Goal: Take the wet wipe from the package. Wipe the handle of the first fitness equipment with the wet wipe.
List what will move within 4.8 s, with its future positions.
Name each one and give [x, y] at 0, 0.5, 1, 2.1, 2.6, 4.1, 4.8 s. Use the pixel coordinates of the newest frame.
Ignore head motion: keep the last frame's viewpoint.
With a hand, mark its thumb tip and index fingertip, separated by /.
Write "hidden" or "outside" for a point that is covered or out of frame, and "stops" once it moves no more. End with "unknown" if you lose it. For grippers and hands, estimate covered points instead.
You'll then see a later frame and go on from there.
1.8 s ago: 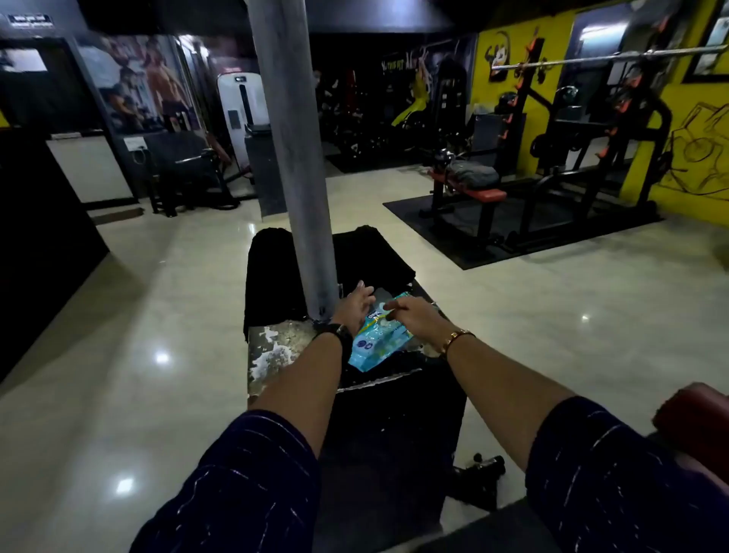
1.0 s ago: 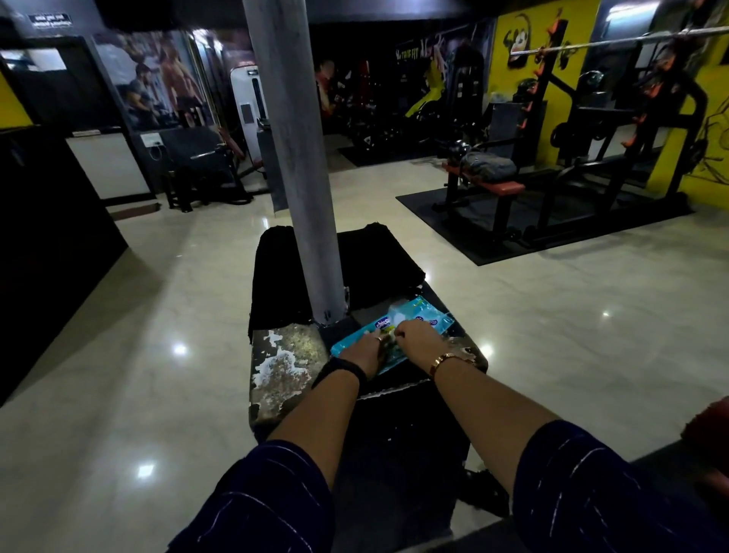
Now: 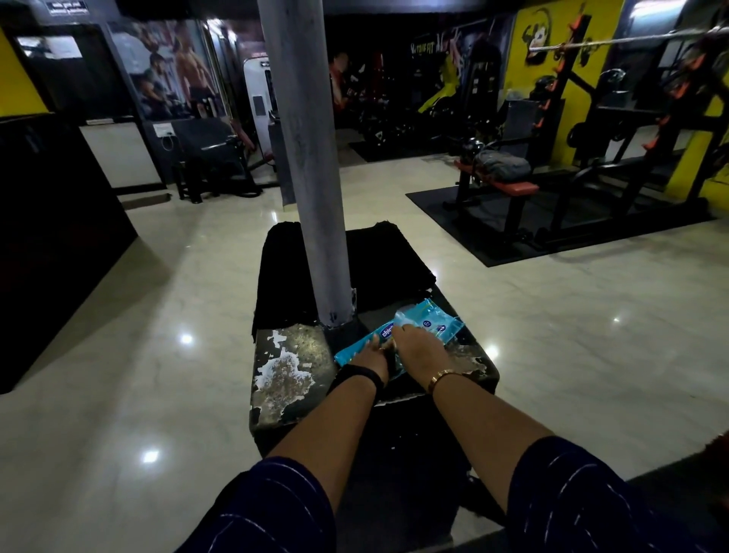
blue wet wipe package: [398, 336] [397, 334] [395, 338] [393, 338] [395, 345] [267, 424] hidden
white wet wipe: hidden hidden hidden [392, 341] [405, 334] outside hidden
left hand: [397, 354]/[392, 333] [392, 353]/[389, 347] [386, 359]/[381, 339] [400, 344]/[380, 337] [383, 358]/[383, 344] outside unknown
right hand: [401, 336]/[397, 329] [397, 334]/[391, 329] [406, 340]/[405, 334] [393, 335]/[386, 351] [409, 320]/[404, 330] outside unknown

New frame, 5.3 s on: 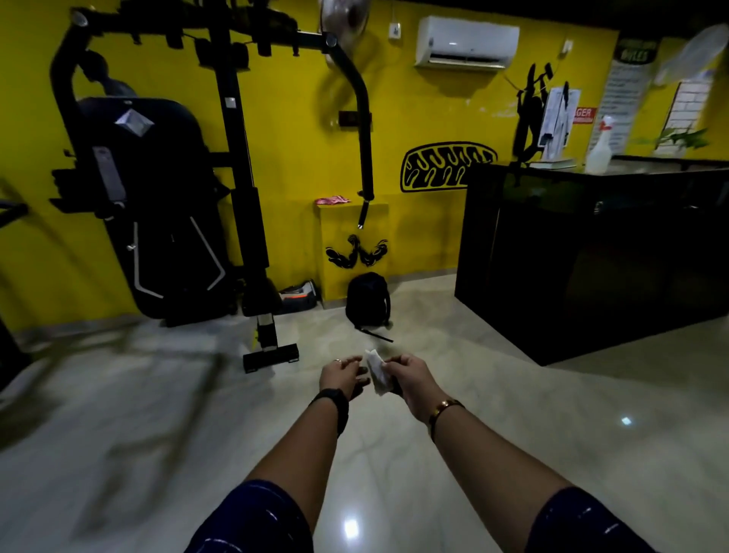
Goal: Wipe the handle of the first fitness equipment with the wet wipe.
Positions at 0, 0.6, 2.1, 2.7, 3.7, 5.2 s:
white wet wipe: [377, 371] [364, 324] [313, 244] [325, 235] [337, 220] [361, 201]
left hand: [357, 363]/[362, 362] [362, 317]/[364, 322] [310, 235]/[315, 243] [321, 232]/[321, 233] [331, 214]/[335, 219] [366, 192]/[372, 187]
right hand: [383, 371]/[383, 374] [368, 326]/[368, 323] [314, 235]/[313, 235] [322, 233]/[321, 239] [340, 219]/[341, 217] [365, 205]/[361, 199]

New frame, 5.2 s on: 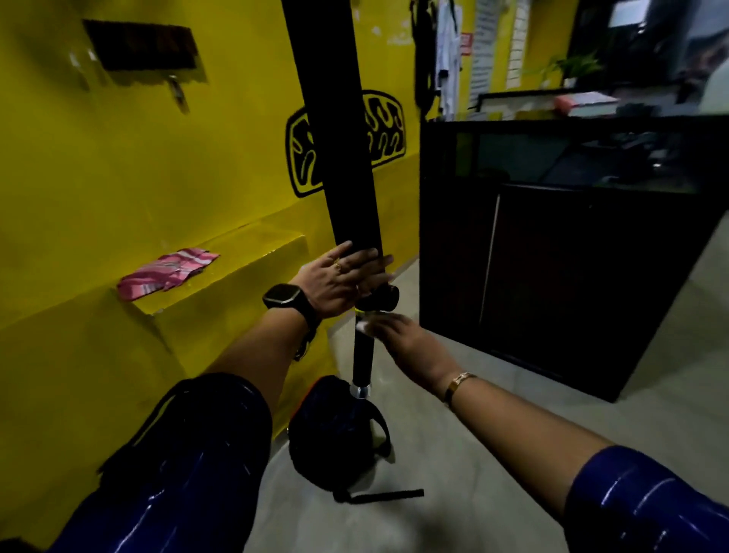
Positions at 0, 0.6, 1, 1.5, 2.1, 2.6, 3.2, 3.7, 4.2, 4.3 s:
left hand: [369, 286]/[391, 267] [369, 291]/[388, 270] [368, 294]/[388, 274] [362, 293]/[377, 272] [348, 305]/[338, 264] [369, 301]/[378, 272] [370, 305]/[375, 272] [361, 304]/[372, 276] stops
right hand: [384, 335]/[363, 319] [374, 349]/[354, 338] [383, 358]/[356, 343] [376, 349]/[363, 338] [357, 356]/[356, 356] [358, 381]/[355, 379] [372, 377]/[358, 370] [357, 339]/[354, 338] [353, 348]/[351, 353] [356, 370]/[350, 373]

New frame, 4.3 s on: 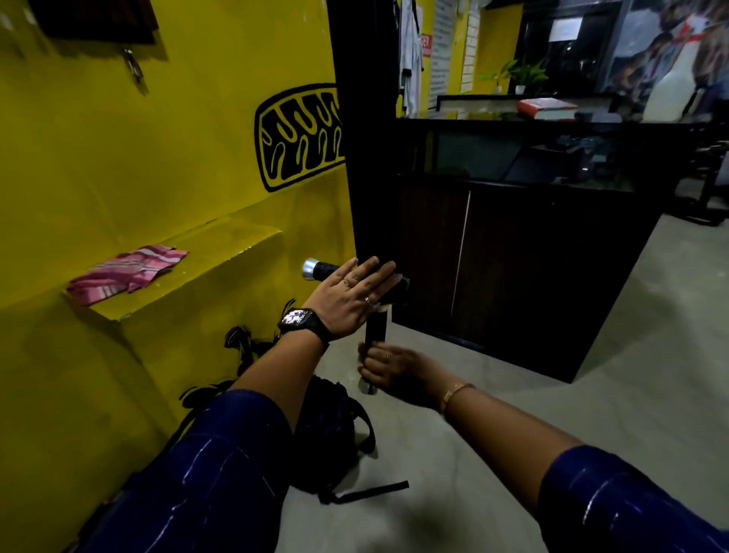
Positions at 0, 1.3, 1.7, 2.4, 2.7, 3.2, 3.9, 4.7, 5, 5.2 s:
white wet wipe: hidden hidden hidden hidden [358, 357] hidden hidden [391, 353] [381, 345] [384, 369]
right hand: [374, 367]/[364, 370] [380, 325]/[365, 317] [376, 332]/[368, 324] [375, 337]/[364, 324] [368, 369]/[364, 360] [369, 383]/[362, 371] [379, 344]/[368, 329] [398, 356]/[403, 338] [378, 360]/[391, 331] [383, 374]/[391, 356]

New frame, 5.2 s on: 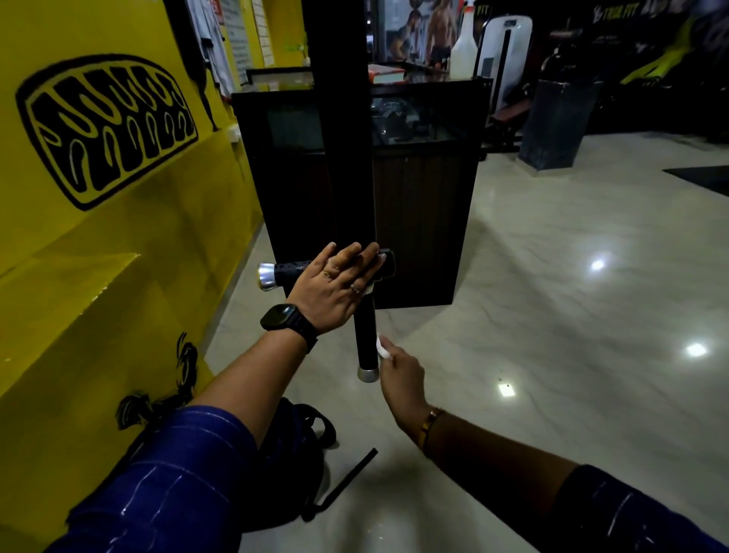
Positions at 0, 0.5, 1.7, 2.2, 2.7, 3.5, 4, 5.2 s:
white wet wipe: [383, 349] [368, 363] [378, 381] [372, 387] [382, 381] [366, 379] [374, 370] hidden
right hand: [386, 354]/[381, 334] [375, 377]/[377, 334] [390, 359]/[369, 374] [393, 353]/[368, 376] [400, 347]/[384, 365] [337, 401]/[379, 367] [361, 371]/[365, 360] [365, 375]/[351, 372]

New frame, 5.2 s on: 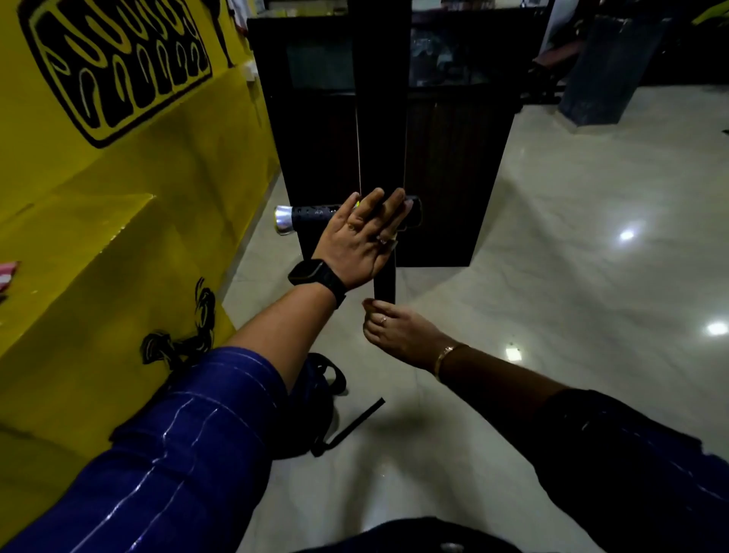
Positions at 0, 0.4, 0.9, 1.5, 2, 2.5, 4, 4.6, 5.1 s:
white wet wipe: hidden [384, 317] [386, 317] [403, 269] [388, 332] [399, 285] [397, 291] [403, 276] [402, 304]
left hand: [393, 237]/[405, 195] [394, 235]/[405, 194] [397, 236]/[410, 195] [401, 250]/[407, 196] [387, 242]/[406, 198] [389, 240]/[406, 197] [416, 223]/[425, 186] [410, 226]/[426, 196] [417, 215]/[420, 196]
right hand: [381, 329]/[367, 324] [407, 326]/[373, 320] [398, 342]/[376, 324] [400, 266]/[388, 269] [397, 328]/[382, 295] [397, 306]/[379, 297] [408, 288]/[398, 269] [405, 269]/[391, 266] [403, 307]/[392, 294]

